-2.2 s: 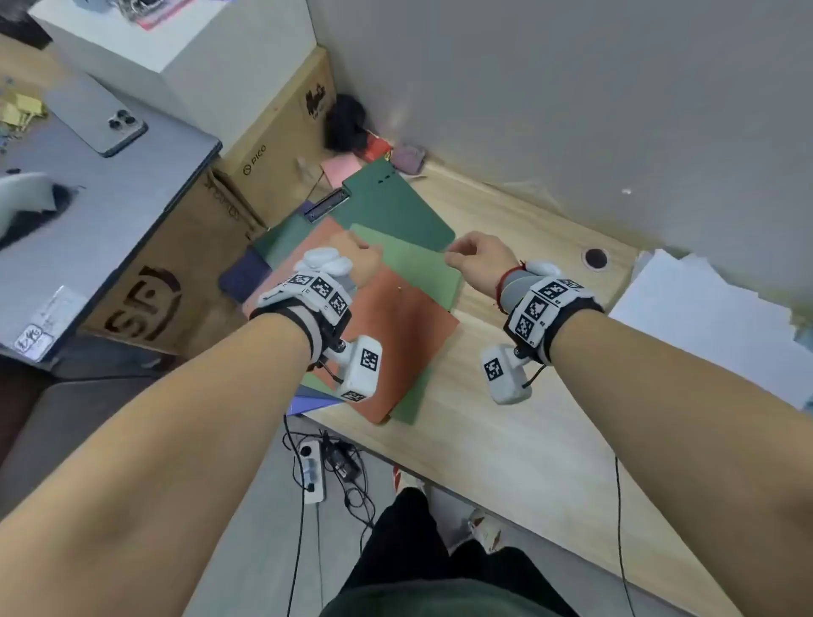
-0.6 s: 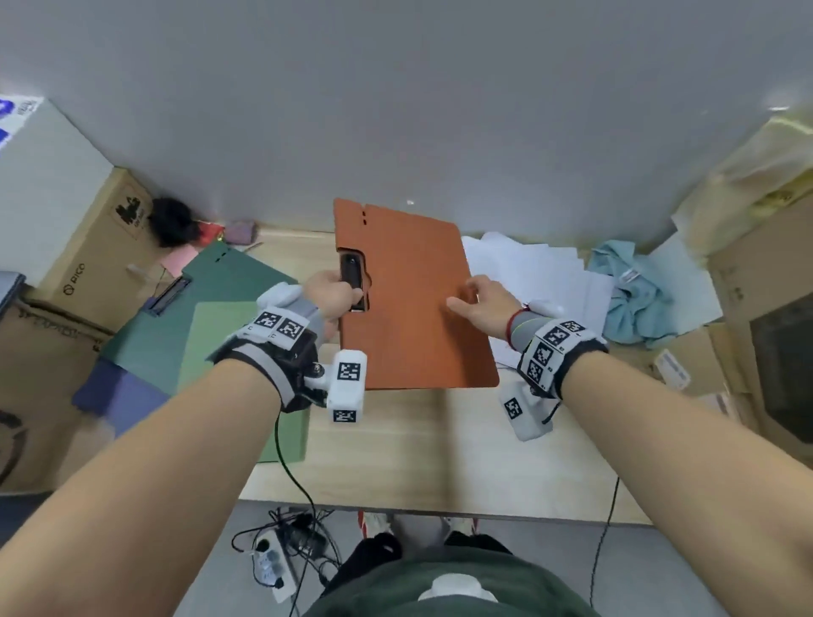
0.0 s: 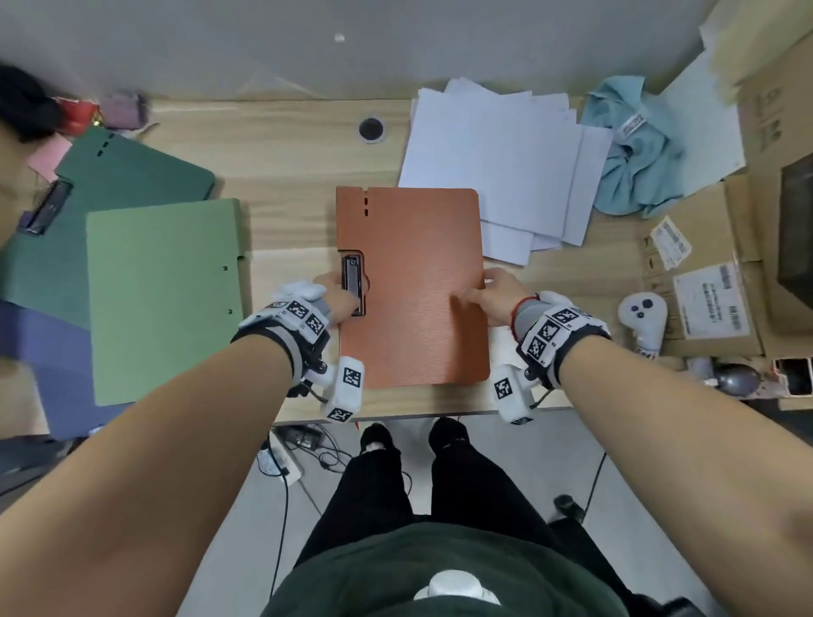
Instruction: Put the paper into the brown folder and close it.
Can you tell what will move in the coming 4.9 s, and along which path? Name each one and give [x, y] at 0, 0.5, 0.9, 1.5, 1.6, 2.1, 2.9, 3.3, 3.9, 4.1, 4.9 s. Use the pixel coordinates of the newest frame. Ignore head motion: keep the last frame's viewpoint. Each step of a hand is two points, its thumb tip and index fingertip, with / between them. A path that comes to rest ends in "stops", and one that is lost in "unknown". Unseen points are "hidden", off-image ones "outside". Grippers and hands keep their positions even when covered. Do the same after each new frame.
brown folder: [412, 285] [407, 287] [342, 306] [328, 300] [328, 307] stops
bundle of white paper: [489, 159] [489, 159] [489, 159] [489, 159] [489, 159] [489, 159] [473, 166] [473, 141] [401, 129] [389, 182] [401, 204]
left hand: [354, 300]/[351, 296] [374, 224]/[366, 256] [277, 176]/[274, 174] [220, 221]/[208, 232] unknown
right hand: [453, 295]/[464, 289] [453, 194]/[445, 252] [318, 195]/[314, 225] [367, 287]/[389, 281] [368, 282]/[390, 276] [476, 189]/[487, 179] [494, 176]/[519, 131] [518, 120]/[508, 110] [448, 172]/[447, 148] [432, 192]/[434, 171] [446, 210]/[447, 205]

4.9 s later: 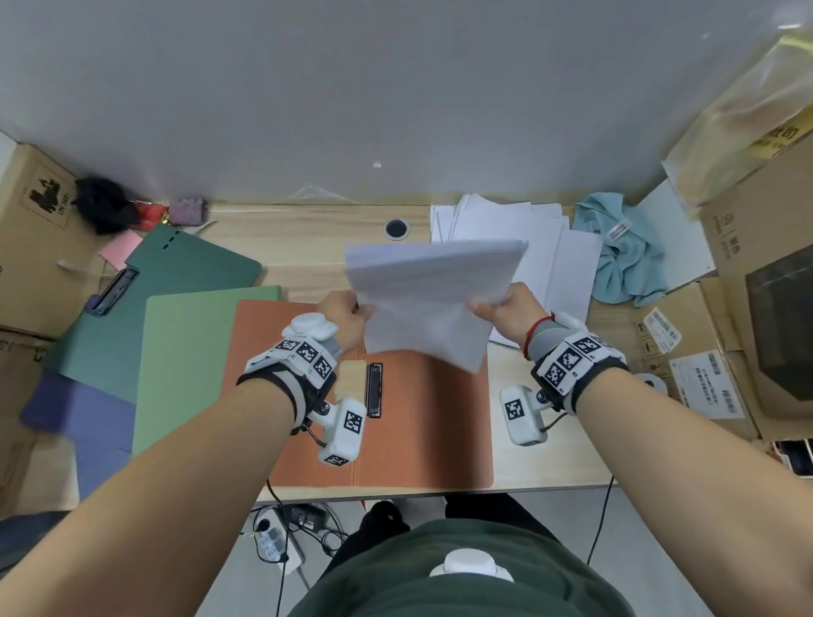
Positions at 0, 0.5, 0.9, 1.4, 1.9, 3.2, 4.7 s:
brown folder: [362, 401] [362, 401] [362, 401] [362, 401] [362, 401] [362, 401] [420, 376]
bundle of white paper: [432, 299] [446, 365] [449, 383] [444, 377] [435, 379] [431, 380] hidden
left hand: [369, 305]/[360, 327] [374, 363]/[374, 362] [387, 396]/[359, 385] [388, 383]/[373, 387] [373, 388]/[373, 380] [379, 374]/[365, 378] [400, 309]/[391, 342]
right hand: [469, 303]/[469, 298] [471, 352]/[482, 354] [477, 374]/[486, 375] [471, 367]/[479, 367] [464, 368]/[477, 366] [465, 377]/[488, 377] [439, 281]/[433, 316]

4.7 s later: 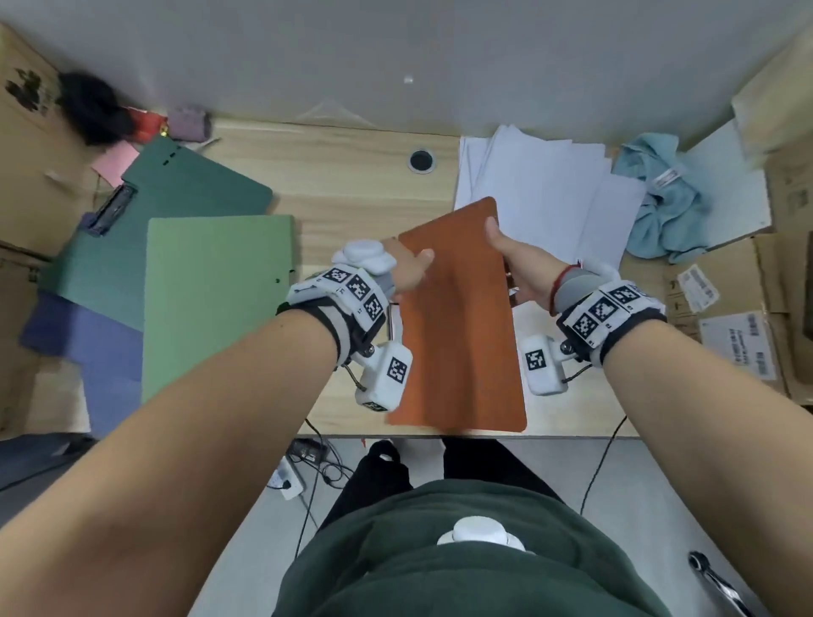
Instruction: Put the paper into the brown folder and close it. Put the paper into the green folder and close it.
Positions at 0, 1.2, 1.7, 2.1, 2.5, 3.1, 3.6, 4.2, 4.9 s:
brown folder: [451, 318] [385, 215] [373, 198] [369, 196] [380, 176] stops
light green folder: [216, 299] [216, 299] [216, 299] [216, 299] [233, 293] [245, 265] [366, 190] [427, 292] [439, 314]
left hand: [431, 246]/[417, 282] [346, 223]/[318, 238] [333, 228]/[317, 209] [313, 223]/[306, 205] [216, 269]/[184, 254] [247, 203]/[208, 229] [338, 138]/[329, 147] [403, 252]/[387, 257] [416, 249]/[371, 269]
right hand: [481, 215]/[464, 257] [430, 214]/[439, 210] [402, 200]/[428, 203] [399, 198]/[425, 189] [295, 264]/[303, 268] [258, 216]/[260, 222] [373, 126]/[368, 148] [479, 282]/[489, 275] [482, 271]/[480, 274]

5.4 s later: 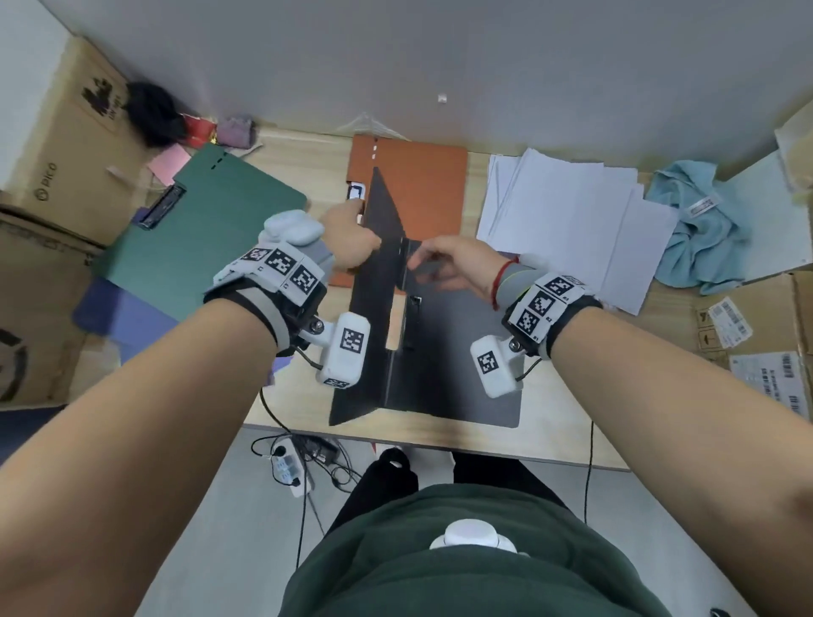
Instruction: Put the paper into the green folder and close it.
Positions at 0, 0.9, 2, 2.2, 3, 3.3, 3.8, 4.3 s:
light green folder: [413, 331] [392, 334] stops
bundle of white paper: [559, 219] [559, 219] [555, 231] [557, 228] [490, 158] [486, 213] [483, 231] [468, 244]
left hand: [373, 239]/[373, 227] [399, 249]/[396, 230] [514, 271]/[496, 249] [512, 270]/[495, 248] [460, 191]/[437, 164] [439, 216]/[425, 195] [435, 224]/[419, 221] [451, 210]/[408, 222]
right hand: [421, 250]/[412, 264] [520, 262]/[520, 264] [578, 239]/[598, 250] [573, 235]/[584, 241] [532, 202]/[534, 185] [522, 242]/[526, 215] [519, 246]/[526, 224] [510, 238]/[511, 242]

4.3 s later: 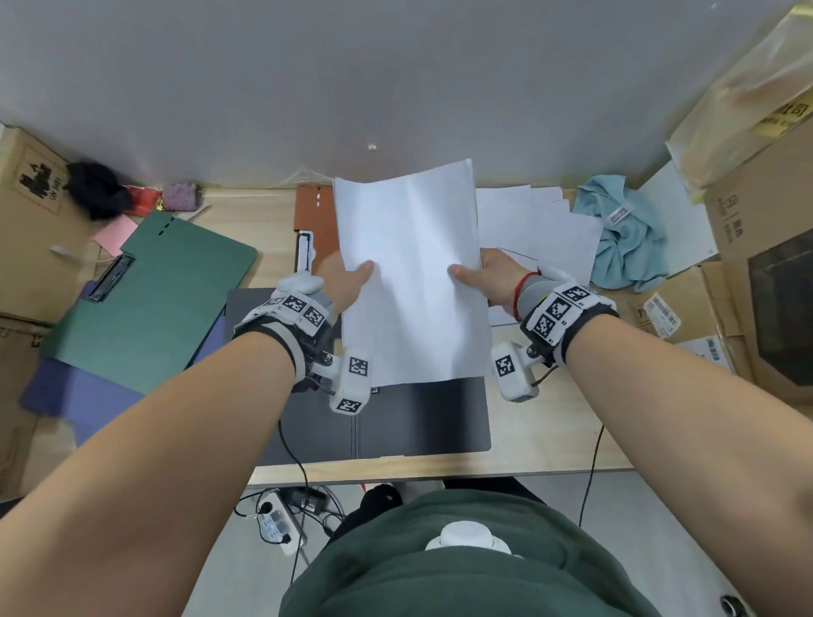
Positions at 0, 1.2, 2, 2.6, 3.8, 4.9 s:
light green folder: [356, 394] [356, 394] [356, 394] [356, 394] [350, 364] [372, 380]
bundle of white paper: [412, 277] [437, 352] [426, 354] [422, 357] stops
left hand: [387, 250]/[354, 263] [369, 362]/[361, 360] [374, 365]/[367, 358] [380, 358]/[367, 360] [321, 346]/[279, 339] [317, 240]/[324, 277]
right hand: [447, 267]/[450, 270] [462, 347]/[474, 348] [447, 348]/[471, 346] [449, 352]/[475, 347] [405, 321]/[416, 322] [401, 283]/[404, 310]

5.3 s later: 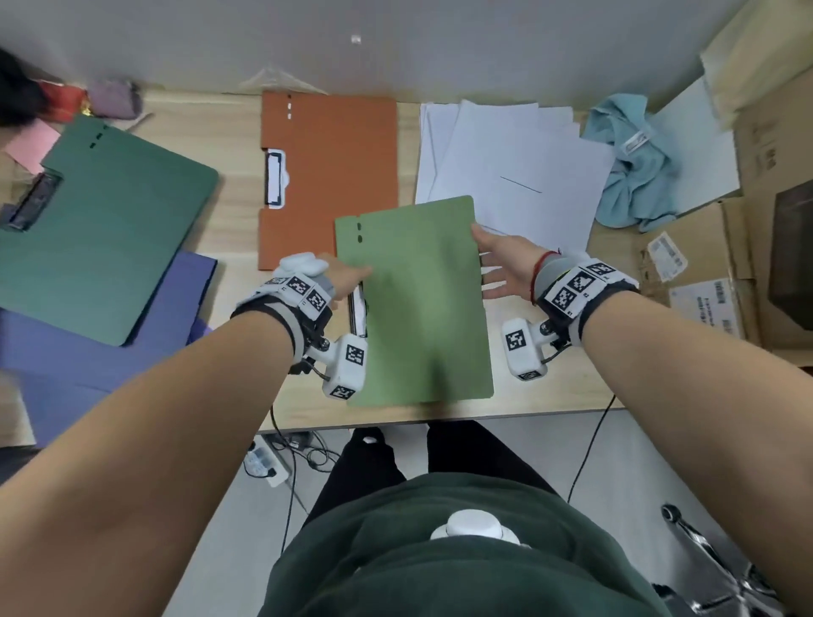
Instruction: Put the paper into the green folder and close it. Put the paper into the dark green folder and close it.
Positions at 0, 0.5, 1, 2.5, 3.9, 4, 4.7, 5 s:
light green folder: [417, 303] [406, 294] [333, 195] [322, 155] stops
dark green folder: [99, 229] [99, 229] [99, 229] [103, 229] [261, 230] [296, 236] [420, 296] [425, 297]
left hand: [373, 264]/[351, 282] [360, 239]/[335, 270] [280, 172]/[262, 192] [203, 204]/[166, 192] [151, 201]/[111, 221] [194, 191]/[176, 246] [378, 290]/[349, 309] [412, 252]/[369, 271]
right hand: [468, 224]/[457, 255] [455, 264]/[466, 271] [400, 219]/[403, 220] [333, 174]/[367, 153] [280, 182]/[275, 179] [318, 182]/[326, 183] [466, 269]/[468, 255] [483, 217]/[476, 242]

